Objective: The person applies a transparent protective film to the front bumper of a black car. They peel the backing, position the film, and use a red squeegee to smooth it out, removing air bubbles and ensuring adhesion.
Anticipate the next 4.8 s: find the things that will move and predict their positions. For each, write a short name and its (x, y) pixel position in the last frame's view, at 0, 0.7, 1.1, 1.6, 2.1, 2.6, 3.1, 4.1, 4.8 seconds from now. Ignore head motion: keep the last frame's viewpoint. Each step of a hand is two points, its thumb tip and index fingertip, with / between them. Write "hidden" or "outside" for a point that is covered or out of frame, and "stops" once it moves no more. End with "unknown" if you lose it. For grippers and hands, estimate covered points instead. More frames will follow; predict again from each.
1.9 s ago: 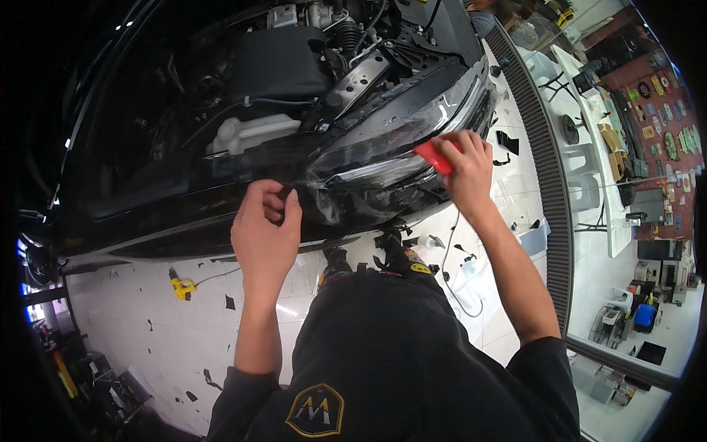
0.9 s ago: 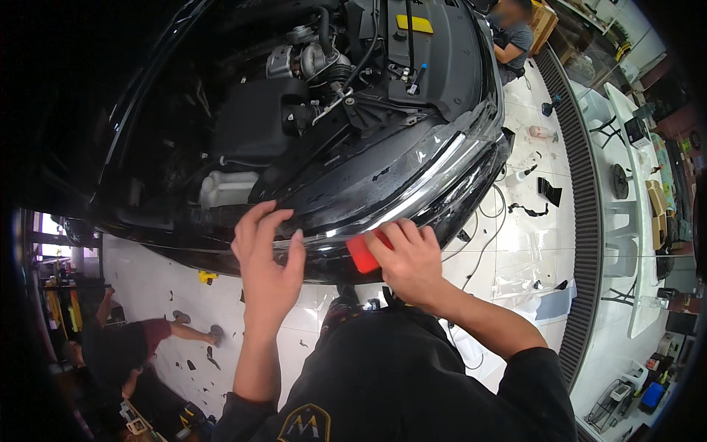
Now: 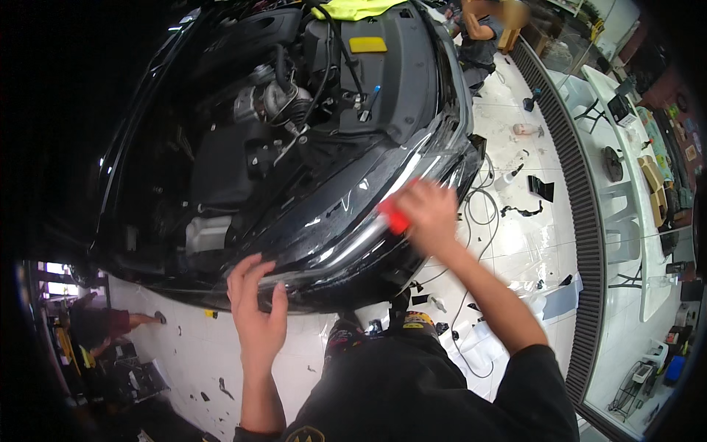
red squeegee: (394, 215) (442, 151) (452, 151) (442, 149) (446, 172) (432, 228) (341, 261) (416, 217) (432, 195)
left hand: (281, 286)/(274, 264) (284, 284)/(279, 262) (307, 259)/(303, 237) (306, 231)/(304, 207) (231, 299)/(224, 277) (176, 326)/(170, 312) (184, 318)/(176, 300) (281, 243)/(279, 215) (290, 207)/(292, 176)
right hand: (413, 211)/(405, 198) (448, 155)/(438, 143) (452, 156)/(441, 147) (449, 158)/(438, 147) (443, 182)/(434, 172) (431, 239)/(422, 222) (357, 271)/(345, 256) (417, 222)/(421, 192) (435, 189)/(435, 188)

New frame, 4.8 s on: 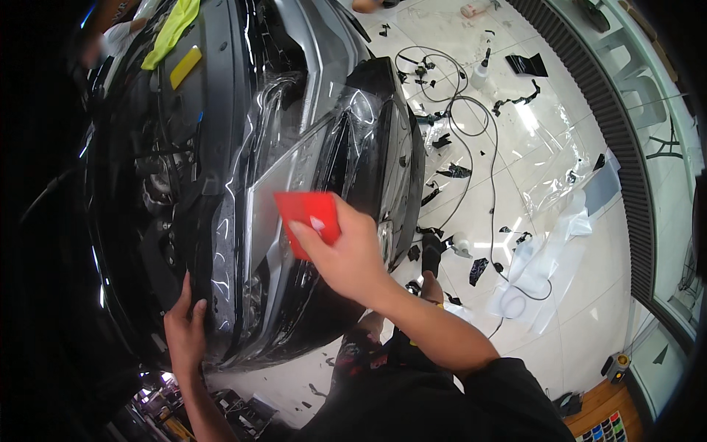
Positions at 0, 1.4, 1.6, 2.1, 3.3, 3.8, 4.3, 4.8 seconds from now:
red squeegee: (308, 221) (354, 142) (440, 188) outside (641, 209) stops
transparent protective film: (271, 210) (271, 210) (271, 210) (271, 210) (277, 233) (286, 217) (290, 207) (290, 202)
left hand: (201, 305)/(188, 273) (213, 291)/(197, 264) (212, 276)/(197, 250) (211, 263)/(197, 237) (391, 226)/(366, 216) (339, 172)/(336, 164) (338, 170)/(333, 159) (331, 165)/(326, 160)
right hand: (305, 214)/(314, 202) (354, 130)/(363, 137) (441, 182)/(438, 167) outside (359, 109)/(359, 113) (369, 91)/(369, 95) (371, 88)/(362, 93) (362, 79)/(362, 85)

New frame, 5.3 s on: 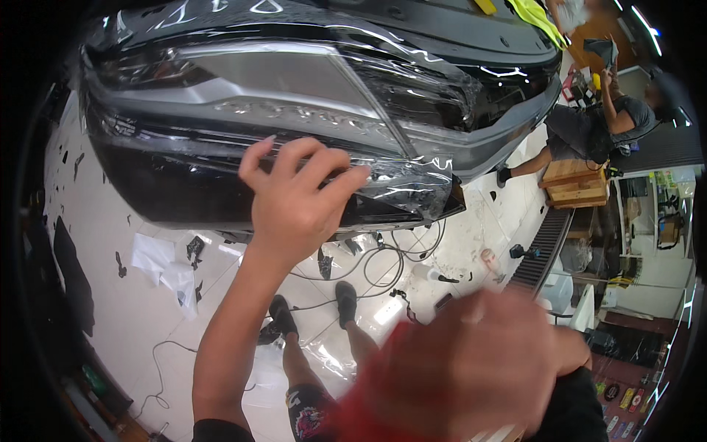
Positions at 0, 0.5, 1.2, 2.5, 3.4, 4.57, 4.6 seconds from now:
red squeegee: (387, 392) (400, 176) (409, 173) (325, 149) (194, 126) (79, 117) (77, 132)
transparent protective film: (282, 102) (263, 99) (268, 93) (239, 80) (187, 66) stops
left hand: (342, 183)/(356, 174) (343, 184)/(360, 178) (349, 185)/(361, 179) (246, 188)/(228, 167) (212, 184)/(198, 180) (282, 417)/(281, 406) (281, 418)/(279, 408)
right hand: (424, 338)/(407, 325) (417, 183)/(404, 165) (429, 187)/(413, 168) (344, 151)/(338, 144) (209, 123)/(202, 111) (89, 128)/(88, 113) (89, 143)/(86, 127)

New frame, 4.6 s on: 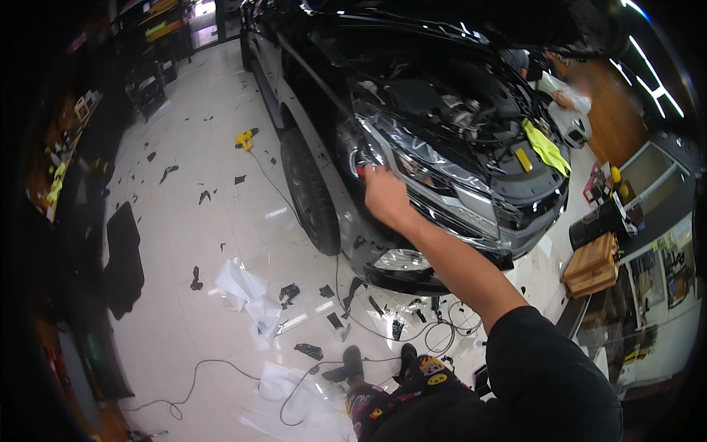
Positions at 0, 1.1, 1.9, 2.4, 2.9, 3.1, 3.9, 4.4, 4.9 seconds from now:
red squeegee: (363, 170) (470, 216) (487, 234) (477, 226) (478, 223) (480, 223) (485, 213) (494, 245) (492, 244)
transparent protective film: (431, 177) (431, 177) (431, 177) (439, 211) (449, 209) (451, 209) (449, 205) (461, 216) (473, 220)
left hand: (364, 424)/(363, 417) (455, 221)/(460, 211) (450, 186)/(455, 181) (514, 218)/(520, 208) (518, 233)/(519, 228) (521, 229)/(521, 225) (514, 223)/(515, 214) (513, 232)/(515, 227) (516, 234)/(518, 232)
right hand: (376, 183)/(374, 174) (474, 230)/(474, 209) (489, 246)/(496, 223) (471, 237)/(487, 219) (471, 232)/(489, 218) (473, 232)/(491, 218) (483, 228)/(493, 214) (495, 257)/(505, 242) (495, 255)/(501, 242)

